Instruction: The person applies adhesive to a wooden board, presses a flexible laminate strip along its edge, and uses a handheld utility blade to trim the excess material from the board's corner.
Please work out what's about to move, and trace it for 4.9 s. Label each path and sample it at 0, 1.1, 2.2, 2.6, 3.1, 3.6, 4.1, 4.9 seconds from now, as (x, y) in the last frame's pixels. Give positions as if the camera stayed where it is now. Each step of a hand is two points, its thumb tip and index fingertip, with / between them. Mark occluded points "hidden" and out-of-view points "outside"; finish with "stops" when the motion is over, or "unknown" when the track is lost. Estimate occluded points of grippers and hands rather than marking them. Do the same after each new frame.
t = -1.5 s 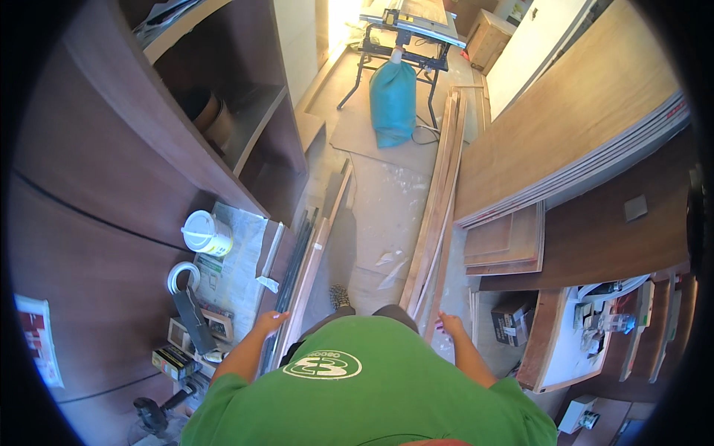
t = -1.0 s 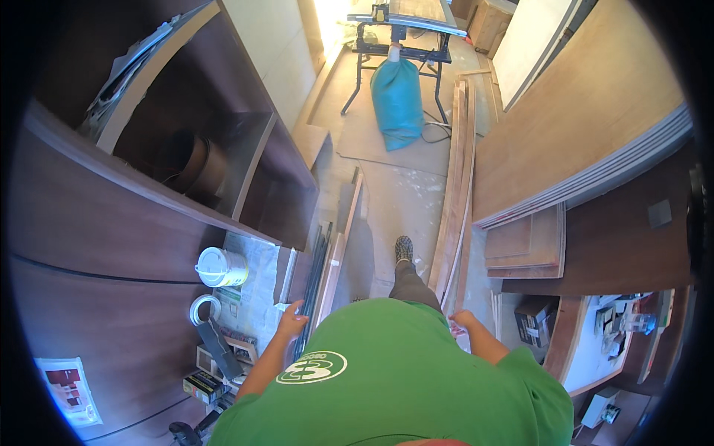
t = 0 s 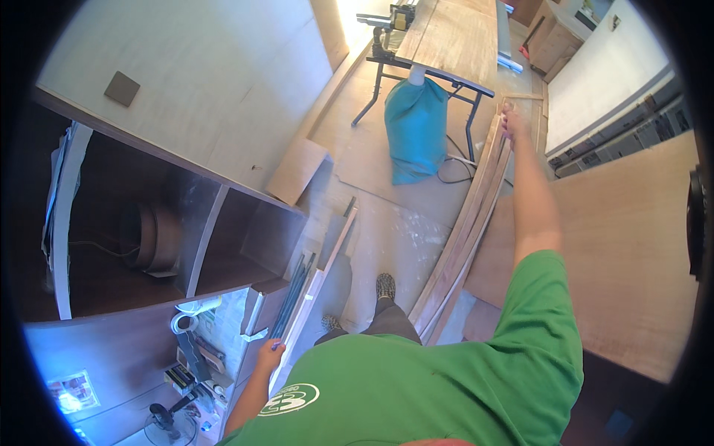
wide plywood board: (452, 40) (449, 65) (432, 123) (388, 212) (349, 322) (349, 342) (312, 405) outside
left hand: (285, 346)/(280, 340) (365, 155)/(343, 139) (350, 234)/(343, 220) (328, 299)/(324, 279) (312, 349)/(310, 328) (307, 343)/(307, 327) (295, 384)/(295, 366) (279, 426)/(277, 412)
right hand: (505, 106)/(503, 113) (461, 178)/(482, 161) (440, 247)/(445, 241) (419, 306)/(425, 298) (400, 358)/(405, 350) (383, 377)/(396, 362) (364, 413)/(377, 401) outside/(352, 442)

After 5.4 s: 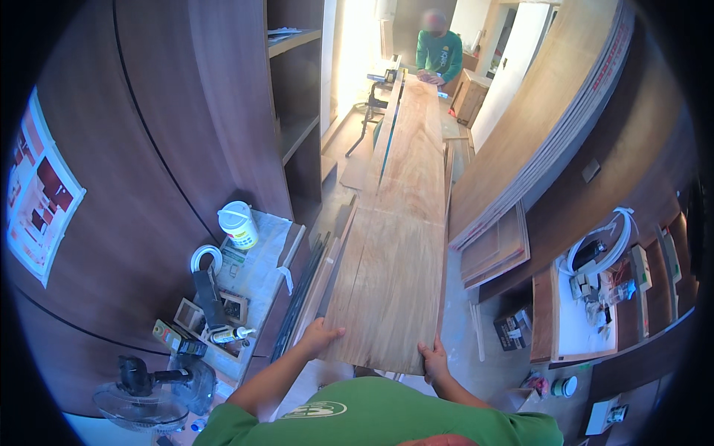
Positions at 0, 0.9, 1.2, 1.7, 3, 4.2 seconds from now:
wide plywood board: (407, 214) (432, 171) (427, 138) (408, 64) stops
long narrow plywood strip: (363, 212) (335, 303) (327, 318) (341, 302) hidden hidden
left hand: (344, 331)/(333, 323) (282, 444)/(267, 438) outside outside (357, 346)/(364, 355) (356, 345)/(354, 343)
right hand: (420, 344)/(429, 328) (445, 249)/(445, 243) (448, 204)/(447, 208) (328, 320)/(314, 330) (438, 388)/(443, 394) (440, 342)/(441, 345)

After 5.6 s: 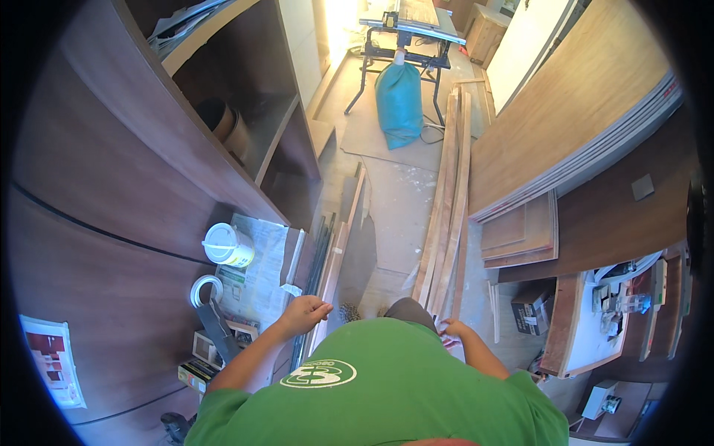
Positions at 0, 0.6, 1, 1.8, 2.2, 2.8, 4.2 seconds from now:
wide plywood board: (417, 11) (417, 11) (417, 11) (425, 4) (430, 1) (433, 11) (431, 42)
left hand: (330, 308)/(326, 316) (349, 249)/(346, 243) (358, 188)/(354, 185) (383, 156)/(377, 157) (389, 106)/(383, 103) (401, 87)/(388, 92) (398, 168)/(390, 165)
right hand: (438, 326)/(439, 326) (451, 254)/(455, 257) (454, 174)/(456, 179) (436, 56)/(446, 59) (438, 75)/(445, 71) (440, 96)/(447, 91) (447, 147)/(451, 138)

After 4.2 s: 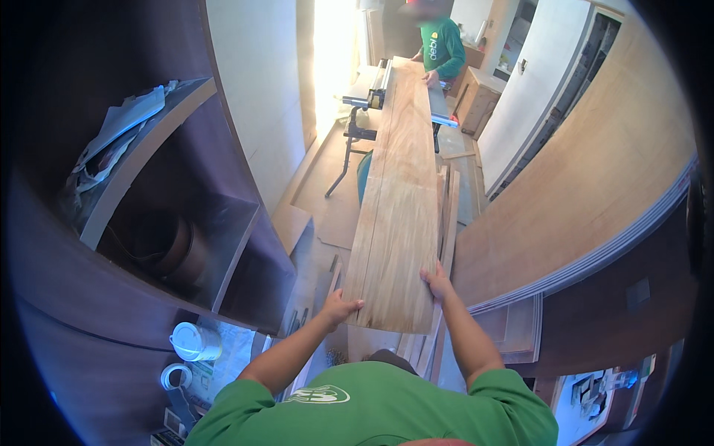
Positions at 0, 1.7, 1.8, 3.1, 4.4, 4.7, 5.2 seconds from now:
wide plywood board: (404, 184) outside outside hidden (405, 101) stops
long narrow plywood strip: hidden hidden hidden (296, 437) outside (357, 436) (409, 291)
left hand: (362, 303)/(355, 294) (329, 440)/(325, 426) (329, 444)/(324, 429) outside outside outside outside
right hand: (421, 271)/(428, 257) (391, 439)/(390, 431) (390, 442)/(390, 434) outside outside (348, 436)/(345, 433) outside

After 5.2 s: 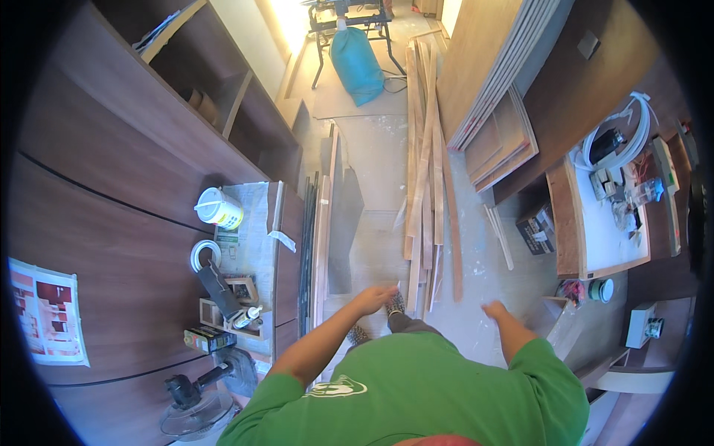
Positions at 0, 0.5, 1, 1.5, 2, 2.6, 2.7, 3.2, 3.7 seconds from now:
left hand: (398, 293)/(390, 291) (328, 326)/(346, 321) (311, 338)/(320, 339) (314, 292)/(315, 284) (297, 252)/(302, 249) (309, 189)/(328, 194) (315, 177)/(328, 184) (315, 134)/(320, 138) (303, 88)/(303, 88)
right hand: (480, 308)/(489, 304) (447, 266)/(449, 268) (455, 309)/(463, 315) (431, 257)/(435, 259) (436, 269)/(443, 270) (422, 222)/(430, 226) (426, 214)/(435, 220) (427, 172)/(431, 175) (422, 151)/(427, 154)

